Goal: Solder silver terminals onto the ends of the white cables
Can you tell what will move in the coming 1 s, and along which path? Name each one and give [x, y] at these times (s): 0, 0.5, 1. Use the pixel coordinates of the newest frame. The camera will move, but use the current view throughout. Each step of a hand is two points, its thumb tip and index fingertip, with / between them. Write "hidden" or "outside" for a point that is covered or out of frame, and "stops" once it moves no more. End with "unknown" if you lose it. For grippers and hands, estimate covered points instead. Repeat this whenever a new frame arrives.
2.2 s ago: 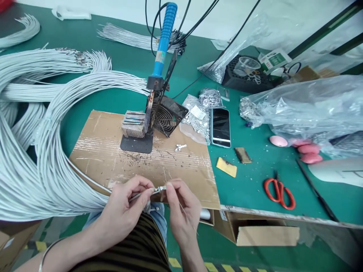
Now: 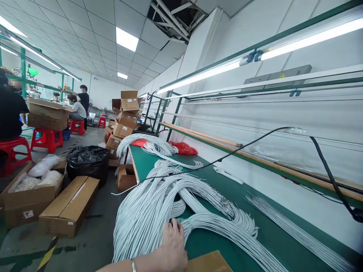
left hand: [192, 254]/[187, 231] [183, 215]/[181, 205] [174, 205]/[172, 196]

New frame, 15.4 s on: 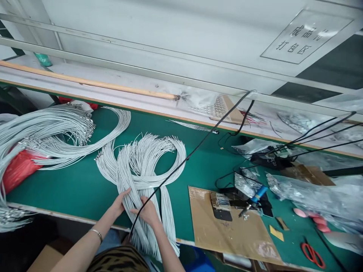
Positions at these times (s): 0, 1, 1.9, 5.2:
looped bundle of white cables: [150, 182] [150, 182] [144, 180] [167, 192]
long bundle of white cables: [135, 208] [113, 207] [111, 213] [146, 202]
left hand: [131, 188]/[132, 189] [104, 183]/[108, 187] [95, 186]/[100, 187] [162, 227]/[159, 230]
right hand: [137, 202]/[139, 199] [153, 193]/[154, 189] [134, 191]/[134, 183] [177, 179]/[179, 181]

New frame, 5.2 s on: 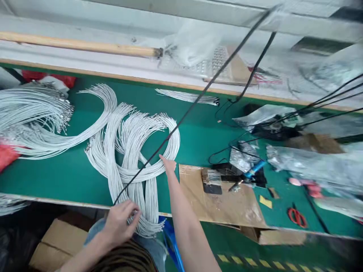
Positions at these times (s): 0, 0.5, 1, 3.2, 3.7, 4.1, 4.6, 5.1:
looped bundle of white cables: [149, 173] [157, 177] [164, 180] [168, 175] [161, 186] [147, 185] stops
left hand: [140, 208]/[138, 210] [149, 181]/[148, 173] [156, 183]/[155, 174] [203, 142]/[198, 144] [208, 153]/[203, 148] [164, 212]/[168, 205] [141, 213]/[149, 208] [132, 245]/[138, 233]

